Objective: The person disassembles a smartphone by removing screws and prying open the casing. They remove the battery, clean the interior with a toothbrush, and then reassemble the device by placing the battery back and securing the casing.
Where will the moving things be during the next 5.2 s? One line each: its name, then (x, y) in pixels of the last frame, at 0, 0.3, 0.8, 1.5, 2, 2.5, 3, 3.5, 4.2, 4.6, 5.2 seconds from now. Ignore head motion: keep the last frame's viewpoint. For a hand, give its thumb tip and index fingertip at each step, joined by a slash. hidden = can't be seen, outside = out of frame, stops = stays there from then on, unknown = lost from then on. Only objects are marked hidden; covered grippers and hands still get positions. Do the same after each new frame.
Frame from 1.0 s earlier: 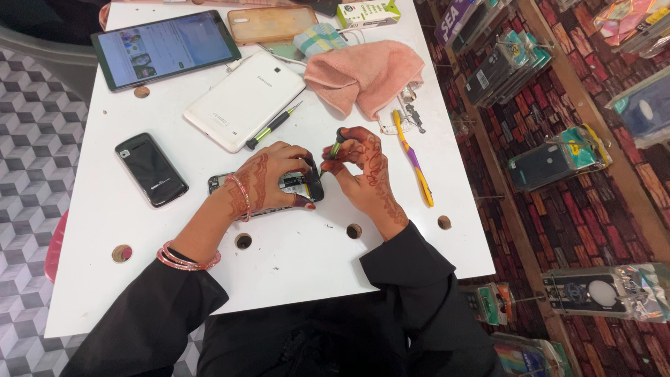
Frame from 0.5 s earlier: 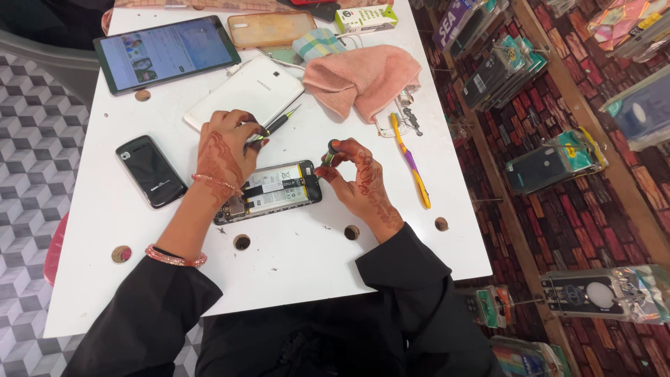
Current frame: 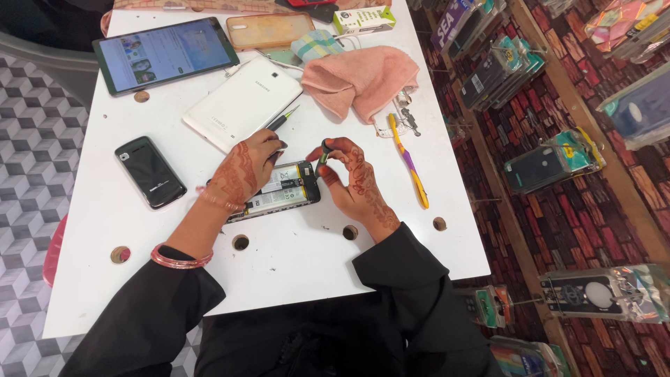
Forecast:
black and green precision screwdriver: (323, 158) (325, 161) (328, 161) (322, 166) (329, 158) (344, 155) (347, 159) (342, 164) (346, 173) (353, 162) (353, 151)
left hand: (274, 159)/(282, 149) (280, 155)/(283, 152) (274, 159)/(280, 151) (268, 157)/(272, 150) (287, 152)/(291, 142) (302, 176)/(316, 164) (306, 174)/(316, 164) (304, 165)/(314, 156) (322, 163)/(325, 162) (326, 175)/(337, 159) (315, 209)/(302, 153)
right hand: (326, 170)/(330, 148) (321, 169)/(324, 150) (331, 171)/(331, 143) (323, 177)/(325, 153) (328, 168)/(333, 140) (327, 174)/(355, 140) (333, 168)/(360, 144) (330, 168)/(345, 141) (337, 166)/(328, 159) (350, 156)/(342, 147) (344, 150)/(340, 142)

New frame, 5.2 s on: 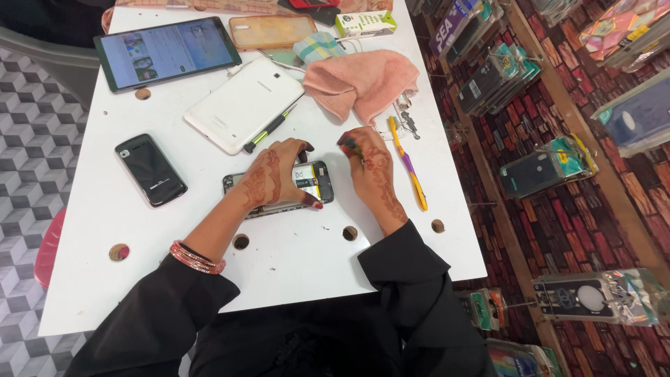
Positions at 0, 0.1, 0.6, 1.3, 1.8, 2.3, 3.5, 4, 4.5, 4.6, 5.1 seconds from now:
opened smartphone with exposed battery: (277, 191) (278, 193) (280, 195) (280, 196) (280, 196) (275, 207) (269, 213) stops
black and green precision screwdriver: (357, 151) (345, 155) (336, 165) (335, 167) (341, 159) (329, 164) (343, 150) (338, 152) (334, 154) (333, 154) (329, 162)
left hand: (318, 209)/(306, 152) (318, 212)/(306, 150) (325, 183)/(309, 151) (325, 184)/(310, 151) (325, 186)/(308, 163) (322, 198)/(304, 185) (321, 222)/(304, 168) (320, 199)/(309, 171) (317, 196)/(309, 175) (315, 197)/(308, 176) (303, 192)/(312, 181)
right hand: (348, 150)/(344, 141) (347, 161)/(336, 147) (338, 169)/(328, 158) (336, 169)/(326, 160) (346, 163)/(332, 153) (325, 167)/(317, 153) (331, 149)/(336, 133) (327, 158)/(334, 141) (325, 158)/(331, 139) (326, 157)/(328, 140) (322, 176)/(326, 153)

